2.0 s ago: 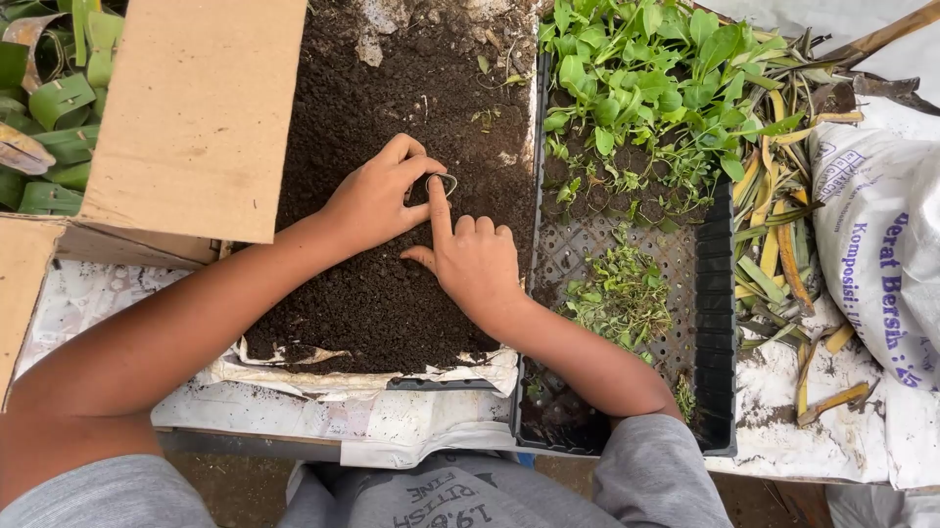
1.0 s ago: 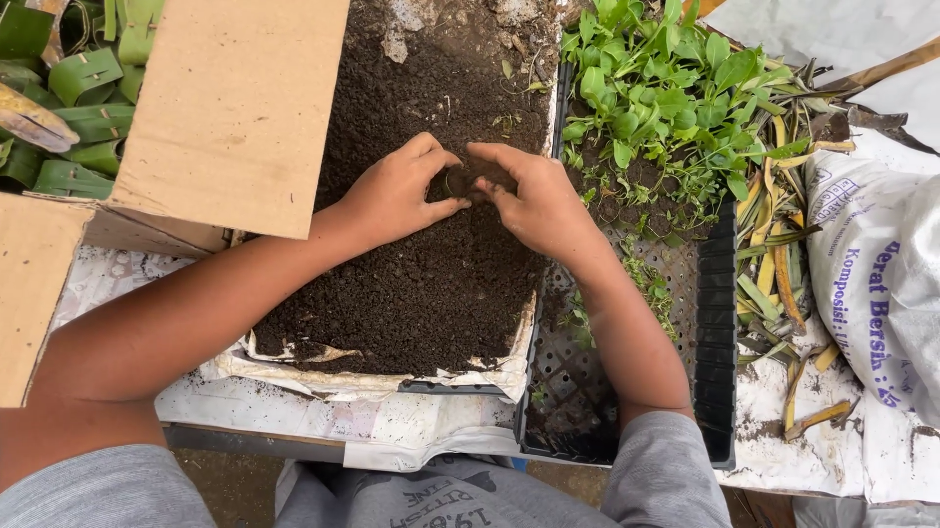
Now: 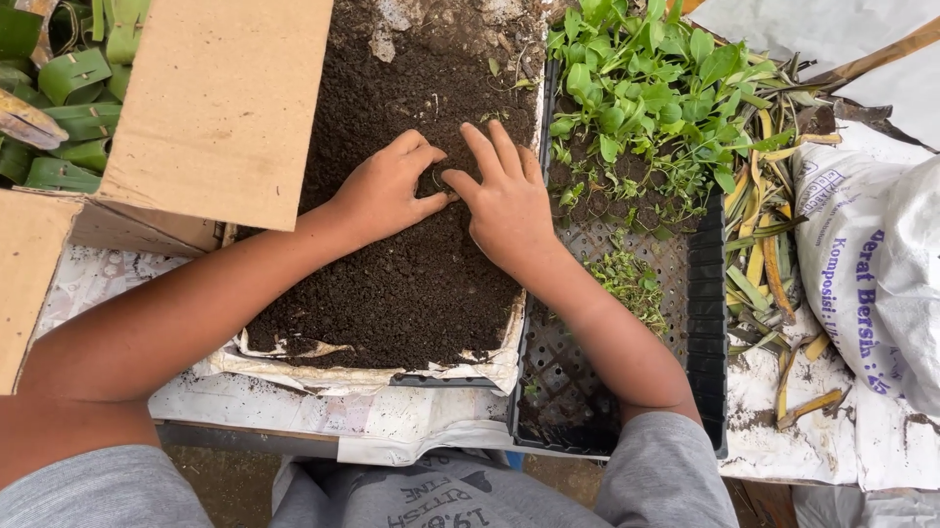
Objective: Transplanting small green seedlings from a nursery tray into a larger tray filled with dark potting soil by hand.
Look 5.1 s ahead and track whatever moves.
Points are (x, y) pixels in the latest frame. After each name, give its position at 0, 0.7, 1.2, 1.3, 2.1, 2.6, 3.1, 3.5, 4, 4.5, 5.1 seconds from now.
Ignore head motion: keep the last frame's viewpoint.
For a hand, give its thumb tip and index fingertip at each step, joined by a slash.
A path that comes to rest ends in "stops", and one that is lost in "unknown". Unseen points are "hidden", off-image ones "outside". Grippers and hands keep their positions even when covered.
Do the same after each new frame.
loose clump of small seedlings: (624, 287) (624, 287) (624, 287) (624, 287) (626, 297) (699, 288) (655, 311) stops
single thin green seedling: hidden hidden hidden hidden hidden hidden hidden hidden (631, 265) (583, 212) (449, 162)
left hand: (445, 195)/(439, 158) (454, 202)/(440, 154) (449, 205)/(452, 159) (447, 204)/(461, 164) (443, 195)/(463, 168) (447, 202)/(458, 170) (448, 200)/(459, 170) (442, 195)/(462, 169) (442, 196)/(461, 173) (443, 193)/(454, 174) (448, 180)/(451, 139)
right hand: (479, 187)/(451, 180) (502, 157)/(463, 119) (492, 121)/(510, 85) (540, 121)/(548, 132) (645, 293)/(645, 268) (740, 277)/(740, 263) (723, 302)/(694, 274) (650, 298)/(655, 292) (637, 274)/(632, 272) (583, 236)/(578, 226) (456, 170)/(452, 158)

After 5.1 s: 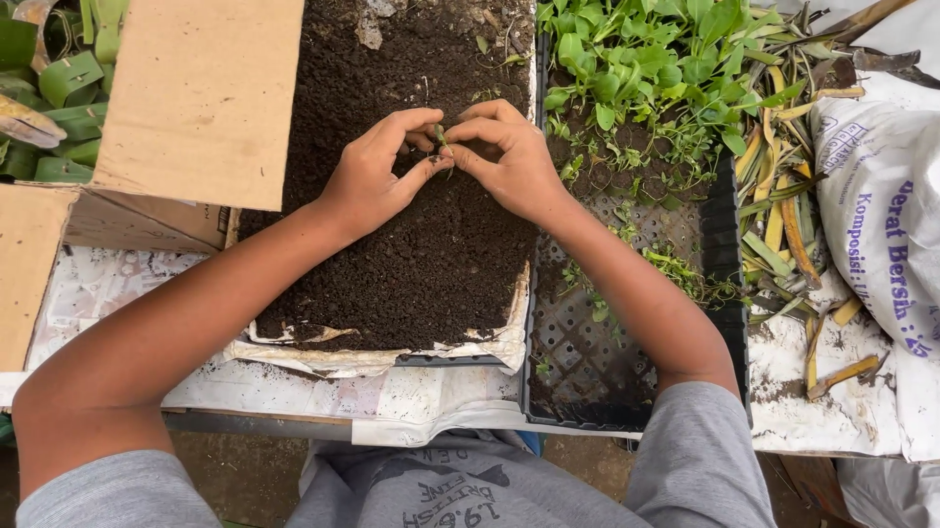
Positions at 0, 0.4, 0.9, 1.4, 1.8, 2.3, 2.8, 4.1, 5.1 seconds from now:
left hand: (440, 156)/(437, 113) (431, 145)/(428, 104) (429, 146)/(429, 104) (432, 144)/(428, 98) (429, 144)/(430, 93) (431, 139)/(426, 90) (431, 142)/(423, 82) (430, 152)/(422, 81) (430, 141)/(423, 82)
right hand: (447, 146)/(442, 135) (445, 144)/(441, 136) (462, 159)/(456, 139) (494, 184)/(480, 161) (453, 170)/(451, 101) (457, 163)/(445, 98) (456, 194)/(475, 97) (480, 212)/(471, 129) (454, 186)/(468, 86)

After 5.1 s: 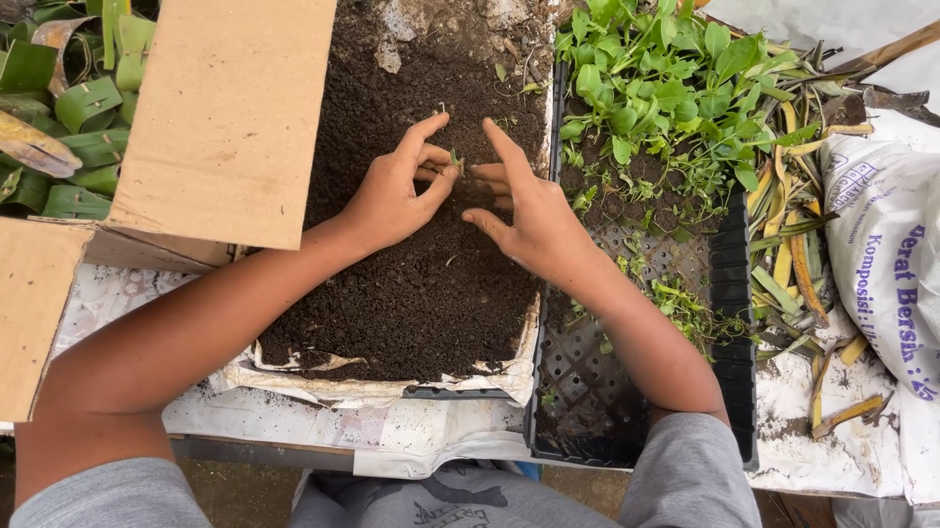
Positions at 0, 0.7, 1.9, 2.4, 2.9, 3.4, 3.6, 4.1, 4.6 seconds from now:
single thin green seedling: (454, 158) (455, 159) (480, 148) (447, 157) (451, 150) (452, 146) (447, 144) (437, 153) (438, 173)
left hand: (447, 171)/(443, 112) (439, 176)/(442, 115) (453, 170)/(447, 137) (457, 178)/(454, 146) (454, 173)/(456, 145) (447, 157)/(462, 154) stops
right hand: (470, 218)/(490, 121) (471, 215)/(501, 113) (460, 199)/(515, 91) (440, 218)/(498, 115) (476, 246)/(473, 169) (475, 177)/(458, 141) (467, 192)/(468, 141) (470, 189)/(471, 134) (464, 245)/(466, 219)

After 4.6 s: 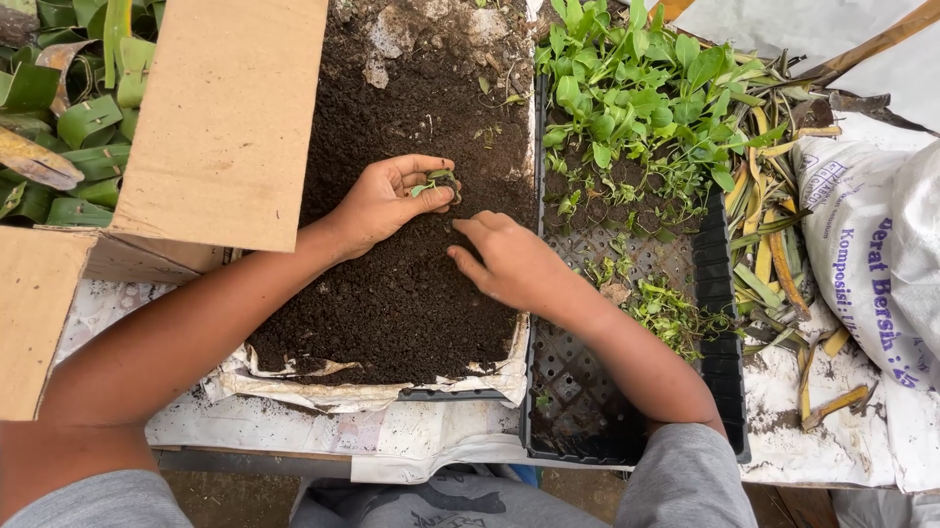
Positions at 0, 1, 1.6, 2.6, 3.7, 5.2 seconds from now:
single thin green seedling: (427, 183) (444, 151) (437, 161) (455, 175) (437, 185) (436, 167)
right hand: (455, 252)/(456, 227) (474, 190)/(471, 156) (475, 203)/(458, 160) (462, 262)/(457, 235) (499, 232)/(484, 193) (533, 263)/(504, 234)

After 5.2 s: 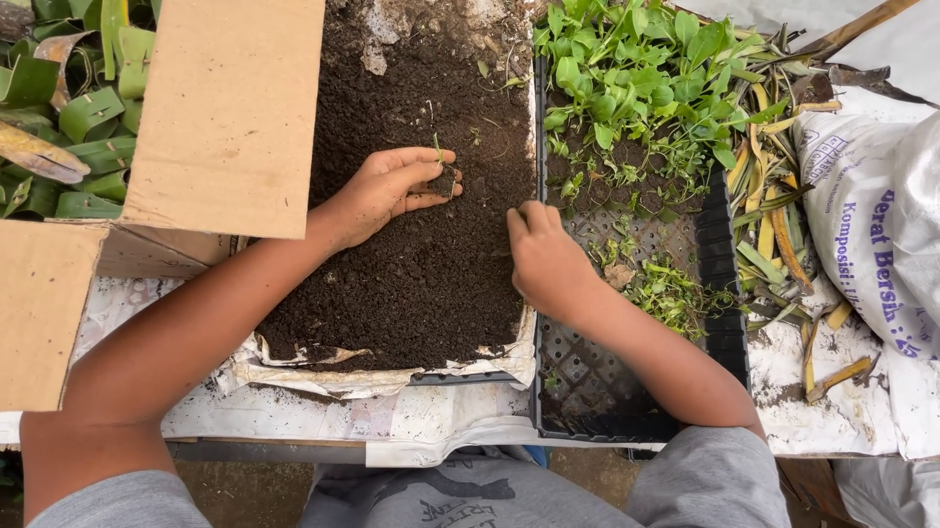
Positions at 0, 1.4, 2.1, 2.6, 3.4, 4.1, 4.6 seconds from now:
right hand: (539, 247)/(509, 219) (535, 331)/(543, 250) (540, 271)/(534, 257) (550, 242)/(536, 181) (543, 258)/(544, 247) (546, 248)/(549, 249) (532, 243)/(541, 241)

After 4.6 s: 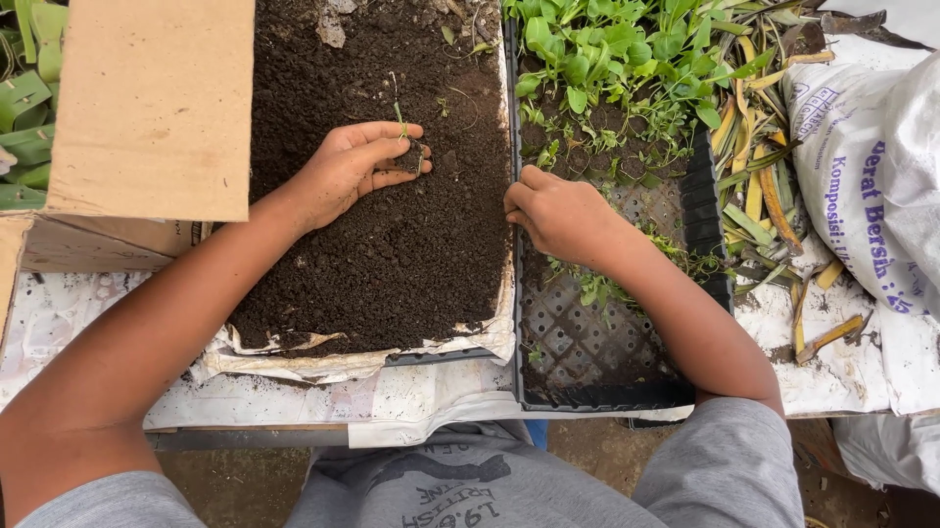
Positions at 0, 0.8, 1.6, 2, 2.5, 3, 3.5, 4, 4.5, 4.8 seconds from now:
single thin green seedling: (401, 125) (396, 131) (406, 130) (416, 127) (422, 132) (405, 131) (409, 143) (416, 139) (416, 135) (418, 131)
left hand: (407, 144)/(423, 130) (413, 157)/(427, 133) (410, 162)/(420, 136) (407, 154)/(417, 133) (414, 159)/(417, 133) (416, 169)/(416, 131) (416, 171)/(415, 141) (399, 140)/(415, 139) (406, 154)/(416, 138) (413, 165)/(418, 136)
right hand: (508, 217)/(518, 214) (462, 223)/(437, 214) (456, 180)/(459, 165) (431, 167)/(438, 157) (421, 166)/(431, 149) (451, 153)/(456, 132) (419, 180)/(417, 133) stops

